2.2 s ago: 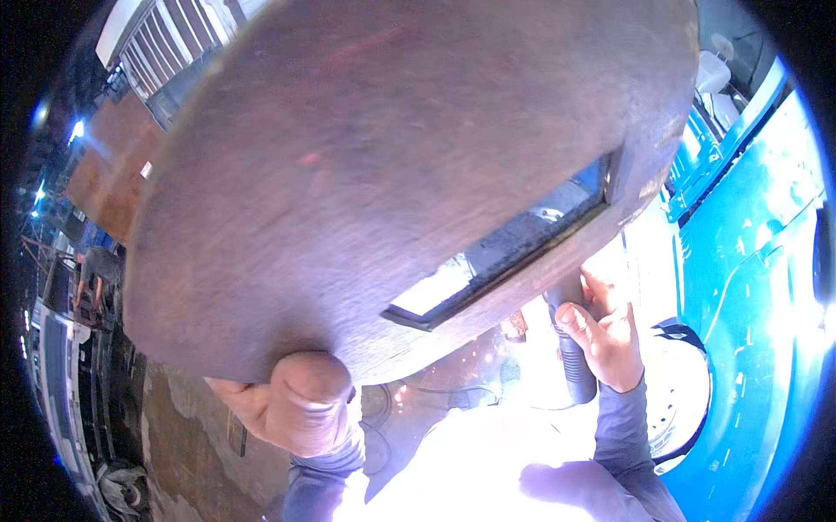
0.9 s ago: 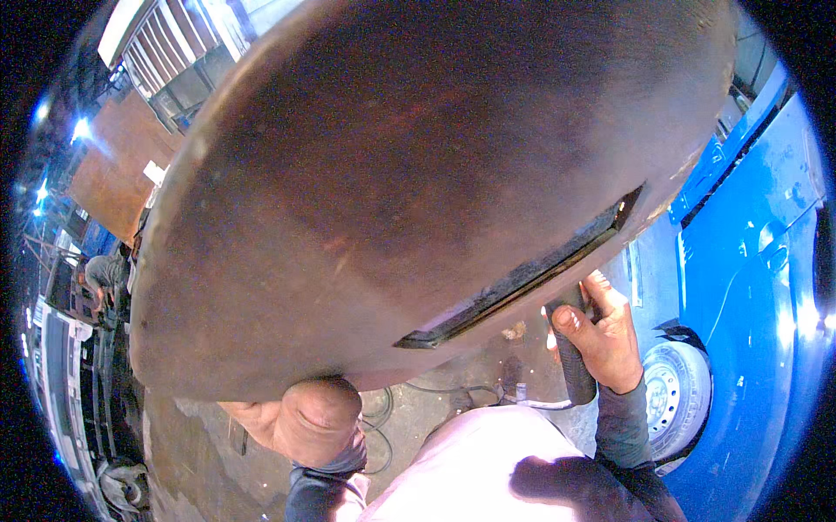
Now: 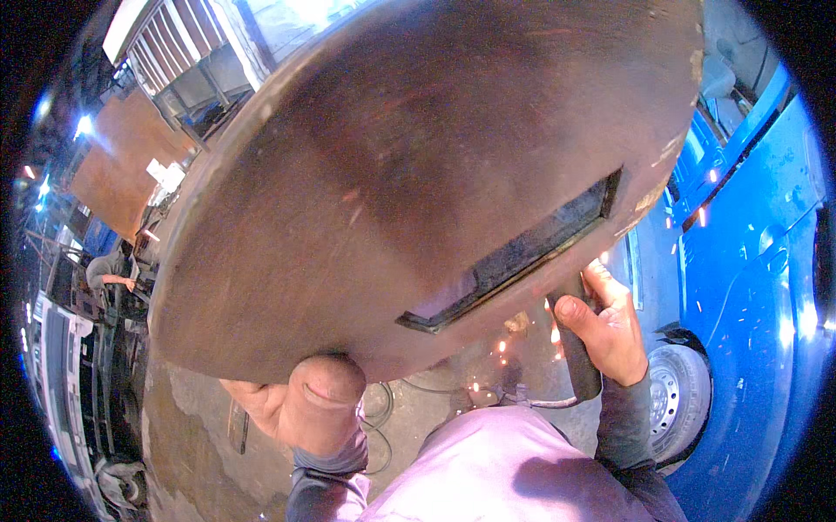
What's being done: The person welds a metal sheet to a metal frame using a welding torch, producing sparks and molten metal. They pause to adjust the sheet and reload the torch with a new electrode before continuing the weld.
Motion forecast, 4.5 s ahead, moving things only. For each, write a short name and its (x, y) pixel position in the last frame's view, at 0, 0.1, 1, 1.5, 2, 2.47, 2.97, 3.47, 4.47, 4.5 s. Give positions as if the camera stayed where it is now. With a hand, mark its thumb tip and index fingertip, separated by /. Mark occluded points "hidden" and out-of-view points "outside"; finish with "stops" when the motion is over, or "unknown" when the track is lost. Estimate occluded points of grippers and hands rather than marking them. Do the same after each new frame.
brown handheld welding shield: (431, 189) (423, 188) (161, 217) (540, 333) (592, 369) (594, 366) (578, 374) (519, 435) (104, 341) (102, 335)
welding torch (electrode holder): (566, 298) (575, 318) (524, 308) (594, 198) (636, 280) (642, 293) (629, 296) (600, 322) (490, 360) (490, 356)
metal hammer: hidden hidden (362, 146) (362, 146) (362, 146) (362, 117) (402, 91) (354, 118) stops
left hand: (325, 380)/(201, 284) (308, 374)/(193, 280) (108, 379)/(99, 329) (472, 422)/(448, 311) (513, 345)/(496, 284) (328, 207)/(329, 177) (405, 279)/(373, 178) (468, 486)/(459, 424) (142, 488)/(126, 444) (142, 488)/(125, 444)
right hand: (564, 303)/(566, 255) (569, 310)/(578, 251) (543, 388)/(554, 325) (641, 334)/(621, 306) (658, 379)/(638, 360) (656, 380)/(637, 363) (644, 387)/(625, 370) (628, 417)/(619, 347) (497, 409)/(516, 342) (497, 408)/(516, 340)

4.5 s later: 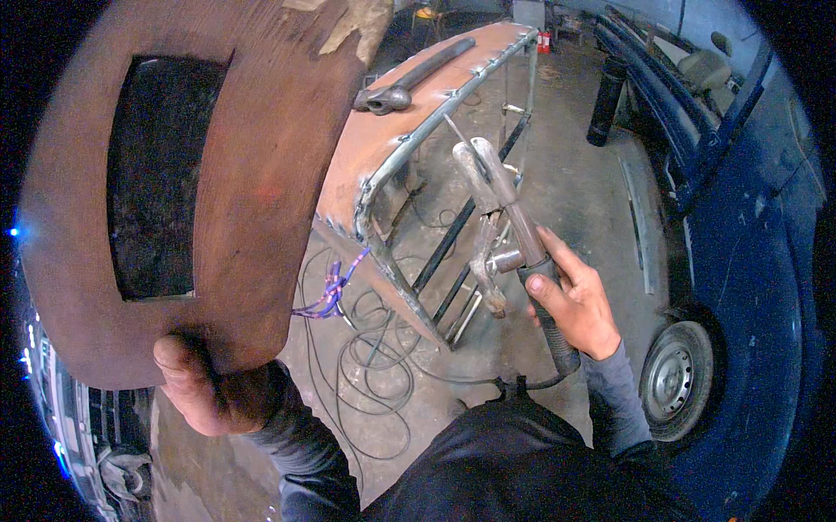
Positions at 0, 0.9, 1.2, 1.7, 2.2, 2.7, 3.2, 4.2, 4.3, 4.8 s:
brown handheld welding shield: (189, 183) (397, 196) (401, 195) (249, 178) (248, 175) (412, 191) (402, 196) (165, 197) (168, 192) (172, 227)
welding torch (electrode holder): (520, 239) (553, 332) (553, 335) (514, 219) (505, 224) (557, 328) (563, 333) (469, 294) (470, 299) (482, 328)
left hand: (164, 354)/(159, 312) (346, 388)/(304, 289) (357, 382)/(319, 291) (225, 336)/(197, 313) (201, 359)/(190, 304) (326, 364)/(310, 298) (345, 377)/(306, 297) (161, 342)/(150, 303) (160, 339)/(150, 296) (158, 355)/(161, 315)
right hand: (531, 281)/(538, 231) (530, 281)/(522, 262) (531, 283)/(525, 286) (529, 266)/(530, 220) (520, 263)/(526, 219) (533, 276)/(526, 267) (532, 276)/(528, 264) (483, 346)/(492, 295) (485, 356)/(493, 302) (498, 376)/(504, 318)

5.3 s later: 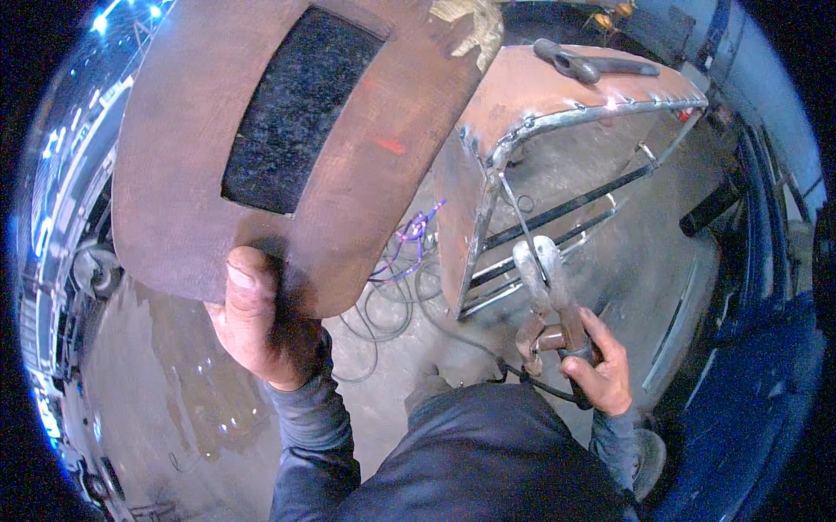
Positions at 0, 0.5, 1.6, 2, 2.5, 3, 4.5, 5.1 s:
brown handheld welding shield: (287, 137) (285, 232) (469, 278) (309, 276) (212, 195) (212, 166) (276, 116) (289, 116)
welding torch (electrode holder): (559, 317) (560, 297) (589, 362) (550, 311) (515, 294) (484, 262) (455, 209) (448, 285)
left hand: (235, 262)/(227, 220) (254, 380)/(262, 320) (430, 427)/(408, 375) (314, 420)/(291, 365) (201, 296)/(200, 267) (197, 250)/(216, 239) (237, 189)/(249, 169) (236, 201)/(249, 193)
right hand: (563, 365)/(579, 314) (569, 345)/(577, 297) (568, 337)/(571, 315) (560, 361)/(568, 305) (509, 350)/(538, 299) (472, 323)/(508, 271) (435, 259)/(478, 215) (433, 252)/(473, 236)

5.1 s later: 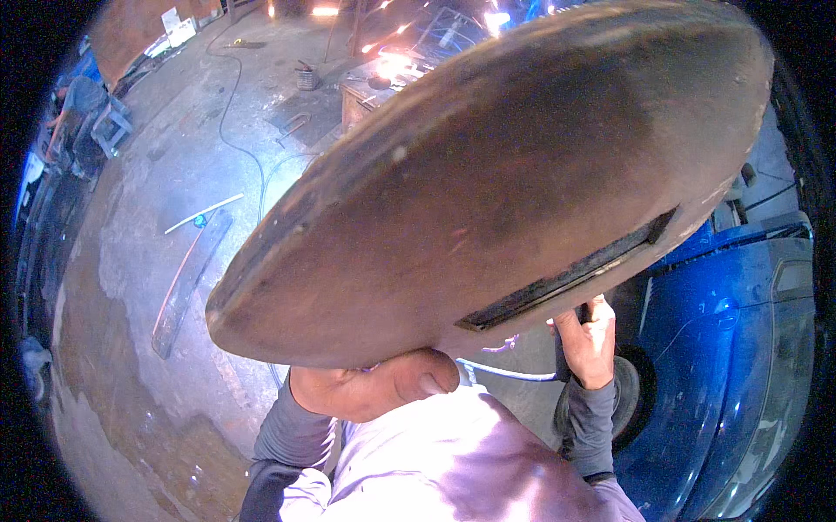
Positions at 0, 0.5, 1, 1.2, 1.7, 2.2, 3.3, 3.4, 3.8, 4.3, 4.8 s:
brown handheld welding shield: (496, 196) (335, 146) (337, 146) (397, 162) (528, 205) (375, 172) (517, 204) (516, 198) (342, 164) (473, 193) (526, 215)
welding torch (electrode holder): (570, 326) (558, 253) (560, 255) (563, 272) (578, 328) (569, 266) (575, 330) (578, 324) (569, 260) (577, 304) (579, 327)
left hand: (451, 375)/(443, 345) (284, 319)/(314, 263) (291, 307)/(289, 245) (368, 345)/(361, 286) (492, 377)/(477, 334) (353, 338)/(347, 282) (483, 379)/(464, 319) (470, 376)/(451, 313) (296, 326)/(317, 268) (443, 373)/(440, 311) (459, 363)/(450, 311)
right hand: (554, 303)/(563, 274) (556, 308)/(575, 262) (561, 303)/(582, 258) (563, 298)/(585, 255) (564, 305)/(572, 276) (566, 315)/(587, 268) (560, 310)/(570, 278) (561, 312)/(574, 275) (563, 313)/(585, 269) (563, 310)/(581, 273) (565, 310)/(575, 280)

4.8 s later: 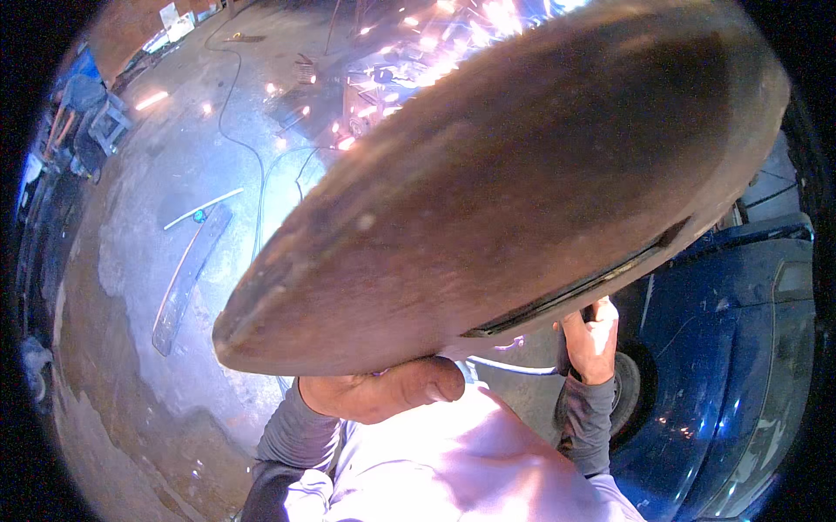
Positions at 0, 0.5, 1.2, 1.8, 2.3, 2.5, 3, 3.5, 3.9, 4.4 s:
brown handheld welding shield: (509, 202) (341, 149) (499, 175) (352, 97) (355, 99) (421, 125) (482, 181) (335, 100) (378, 119) (484, 183)
welding torch (electrode holder): (575, 324) (566, 258) (575, 310) (557, 253) (551, 258) (551, 259) (553, 288) (555, 261) (552, 265) (554, 290)
left hand: (435, 366)/(427, 309) (342, 311)/(299, 243) (455, 358)/(448, 292) (362, 216)/(356, 195) (347, 211)/(335, 177) (388, 248)/(383, 201) (433, 291)/(433, 215) (319, 224)/(300, 159) (357, 248)/(352, 193) (438, 303)/(433, 241)
right hand: (559, 305)/(570, 274) (560, 312)/(583, 264) (560, 304)/(581, 263) (553, 307)/(579, 258) (547, 313)/(572, 265) (547, 313)/(573, 265) (547, 313)/(572, 264) (548, 317)/(571, 272) (550, 316)/(577, 267) (548, 312)/(574, 260)

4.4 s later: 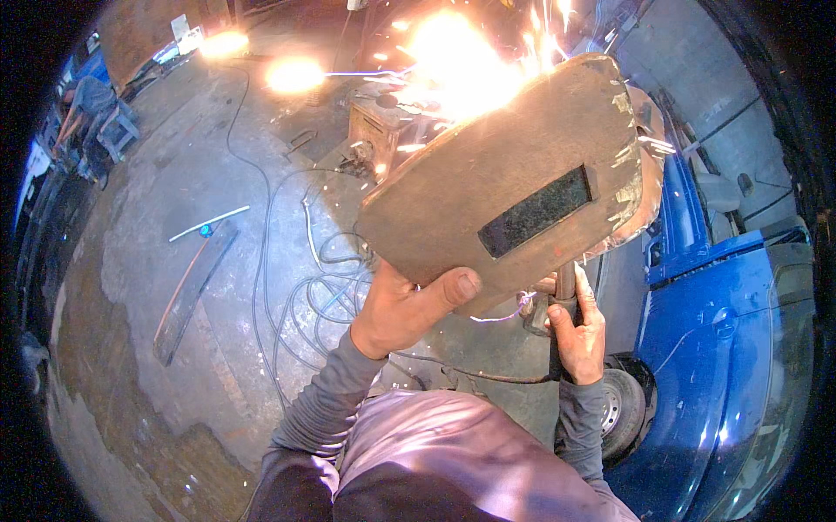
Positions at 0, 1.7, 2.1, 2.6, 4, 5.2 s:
brown handheld welding shield: (507, 189) (504, 190) (407, 141) (404, 155) (398, 160) (504, 204)
welding torch (electrode holder): (559, 287) (559, 294) (558, 272) (560, 270) (565, 271) (566, 304)
left hand: (474, 280)/(465, 236) (465, 280)/(457, 232) (407, 237)/(394, 212) (403, 241)/(394, 208) (408, 255)/(397, 226) (470, 313)/(460, 251)
right hand: (555, 307)/(575, 261) (553, 312)/(571, 270) (554, 317)/(574, 278) (554, 315)/(577, 278) (558, 313)/(587, 275) (558, 317)/(578, 278)

